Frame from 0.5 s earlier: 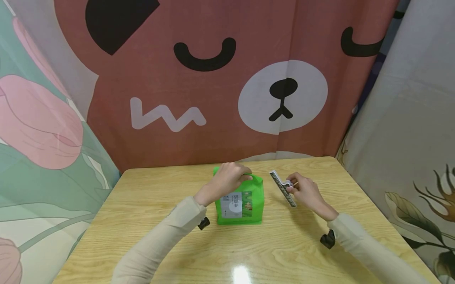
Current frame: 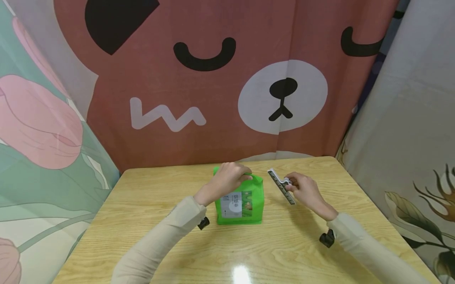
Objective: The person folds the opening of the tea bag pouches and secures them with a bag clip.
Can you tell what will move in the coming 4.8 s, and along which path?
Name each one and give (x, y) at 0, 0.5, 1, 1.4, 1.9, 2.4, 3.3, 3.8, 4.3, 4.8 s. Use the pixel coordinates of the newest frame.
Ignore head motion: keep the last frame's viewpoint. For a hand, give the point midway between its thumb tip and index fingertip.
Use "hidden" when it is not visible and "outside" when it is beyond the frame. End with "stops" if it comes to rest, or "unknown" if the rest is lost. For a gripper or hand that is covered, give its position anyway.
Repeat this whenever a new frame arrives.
silver metal bag clip: (282, 185) (281, 182) (281, 180) (281, 178) (280, 176) (278, 175) (271, 176) (265, 176) (263, 176) (261, 177)
right hand: (288, 183) (288, 180) (288, 178) (289, 176) (288, 174) (287, 172) (280, 174) (275, 173) (273, 173) (269, 175)

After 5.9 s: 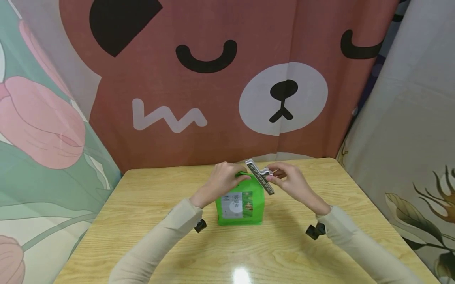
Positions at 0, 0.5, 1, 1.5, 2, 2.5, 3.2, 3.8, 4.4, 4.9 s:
left hand: (251, 178) (252, 177) (252, 176) (245, 176) (246, 174) (244, 174) (238, 172) stops

